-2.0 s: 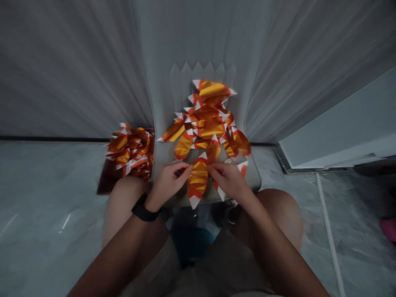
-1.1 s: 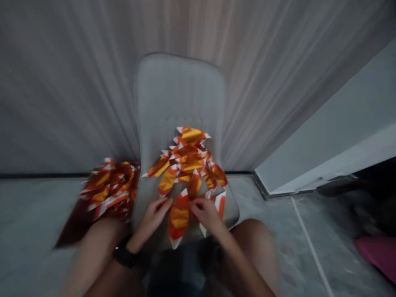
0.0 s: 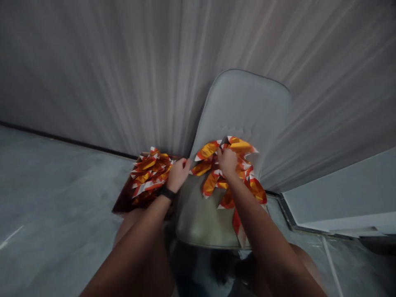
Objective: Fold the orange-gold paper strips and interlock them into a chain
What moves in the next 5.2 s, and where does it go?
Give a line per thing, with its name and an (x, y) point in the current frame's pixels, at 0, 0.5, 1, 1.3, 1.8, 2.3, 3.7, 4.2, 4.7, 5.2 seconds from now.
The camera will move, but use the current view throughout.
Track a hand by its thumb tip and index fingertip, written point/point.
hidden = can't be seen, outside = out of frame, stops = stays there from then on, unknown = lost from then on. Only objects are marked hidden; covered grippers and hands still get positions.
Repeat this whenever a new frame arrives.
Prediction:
orange-gold folded paper piece: (274, 218) (274, 218) (263, 225) (268, 226) (279, 219) (226, 179) (237, 186) (239, 190) (240, 196) (239, 197)
left hand: (189, 160)/(188, 168) (193, 158)/(193, 159) (229, 221)/(228, 218) (241, 241)/(239, 239) (270, 225)/(257, 212) (230, 185)/(228, 188) (233, 183)/(226, 186) (232, 183)/(225, 190) (237, 188)/(232, 193) (235, 188)/(233, 192)
right hand: (220, 148)/(217, 153) (266, 233)/(261, 229) (259, 228)/(264, 227) (265, 224)/(261, 228) (271, 233)/(265, 231) (228, 194)/(228, 182) (241, 187)/(241, 198) (246, 194)/(251, 209) (244, 193)/(238, 201) (247, 192)/(243, 201)

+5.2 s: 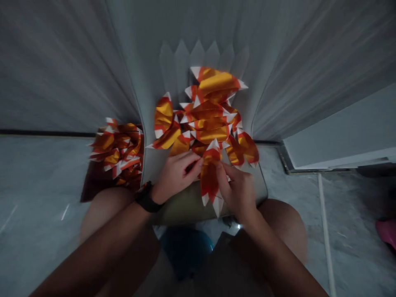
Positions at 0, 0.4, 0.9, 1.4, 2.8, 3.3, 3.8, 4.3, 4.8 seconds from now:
orange-gold folded paper piece: (210, 172) (210, 173) (208, 170) (202, 170) (251, 188) stops
orange-gold folded paper piece: (218, 202) (218, 202) (218, 202) (218, 202) (218, 199) (199, 210) (214, 222) (199, 266) (179, 252)
left hand: (201, 161)/(200, 166) (201, 160)/(201, 164) (195, 159)/(188, 171) (195, 183)/(192, 191) (192, 189)/(186, 195) (206, 206)/(195, 198) (207, 216)/(204, 215) (193, 277)/(195, 257) (189, 249)/(162, 213)
right hand: (218, 165)/(215, 177) (220, 162)/(220, 178) (214, 168)/(214, 181) (210, 171)/(211, 182) (220, 191)/(224, 193) (220, 215)/(217, 208) (226, 235)/(219, 223) (201, 256)/(201, 227) (193, 256)/(189, 234)

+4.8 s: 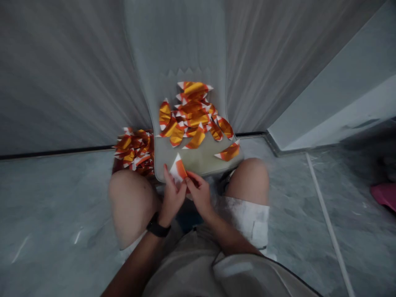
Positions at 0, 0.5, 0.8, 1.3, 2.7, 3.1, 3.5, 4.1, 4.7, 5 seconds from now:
orange-gold folded paper piece: (178, 171) (176, 178) (172, 179) (179, 152) (179, 133) (180, 136) (181, 136) (182, 136) (186, 134) (191, 135)
left hand: (186, 179)/(168, 164) (184, 180)/(185, 172) (177, 178)/(184, 169) (186, 150)/(180, 139) (187, 143)/(187, 148) (187, 140)/(187, 147) (186, 141)/(185, 149) (185, 144)/(186, 149) (188, 138)/(189, 142) (189, 136)/(191, 141)
right hand: (187, 177)/(185, 171) (187, 186)/(179, 179) (177, 197)/(171, 185) (187, 166)/(185, 159) (189, 142)/(186, 140) (188, 142)/(186, 139) (189, 143)/(186, 138) (189, 143)/(185, 140) (192, 138)/(193, 140) (200, 133)/(198, 137)

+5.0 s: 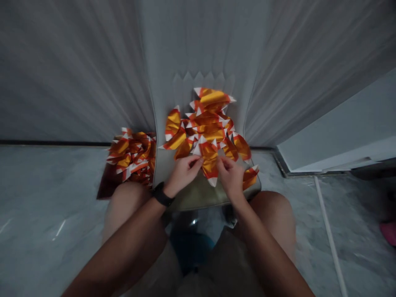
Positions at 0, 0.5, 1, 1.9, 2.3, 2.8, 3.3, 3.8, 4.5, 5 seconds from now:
orange-gold folded paper piece: (209, 163) (205, 154) (204, 164) (203, 162) (207, 157) (206, 164) (210, 167) (210, 167) (208, 167) (209, 162)
left hand: (203, 159)/(205, 164) (205, 161)/(205, 163) (206, 156)/(204, 153) (203, 156)/(204, 150) (206, 159)/(209, 161) (204, 160)/(205, 158) (208, 169)/(205, 166) (206, 170)/(205, 172) (210, 176)/(209, 181) (206, 171)/(206, 176)
right hand: (218, 158)/(214, 160) (210, 165)/(206, 157) (207, 167)/(208, 153) (205, 169)/(206, 153) (206, 167)/(207, 153) (214, 166)/(210, 165) (220, 165)/(215, 168) (218, 165)/(215, 167) (217, 169)/(216, 174) (214, 172)/(214, 179)

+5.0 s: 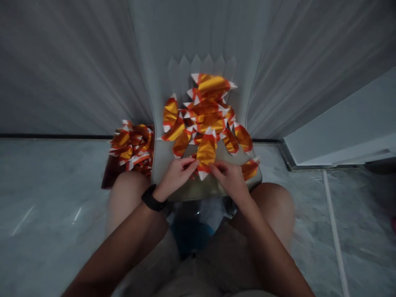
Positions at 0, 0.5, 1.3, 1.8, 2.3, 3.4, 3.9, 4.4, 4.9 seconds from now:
orange-gold folded paper piece: (207, 153) (206, 154) (250, 149) (236, 140) (236, 140) (236, 140) (236, 140) (236, 140) hidden
flat orange-gold paper strip: hidden hidden hidden hidden hidden hidden (134, 167) (157, 169) (154, 165)
left hand: (201, 162)/(202, 167) (202, 169)/(198, 175) (210, 172)/(206, 180) (202, 184)/(197, 190) (72, 187)/(81, 186) (122, 180)/(127, 177) (122, 180)/(127, 178) (139, 175)/(134, 166) (141, 170)/(139, 164)
right hand: (210, 163)/(210, 170) (212, 162)/(214, 172) (257, 161)/(253, 166) (258, 140)/(260, 145) unknown

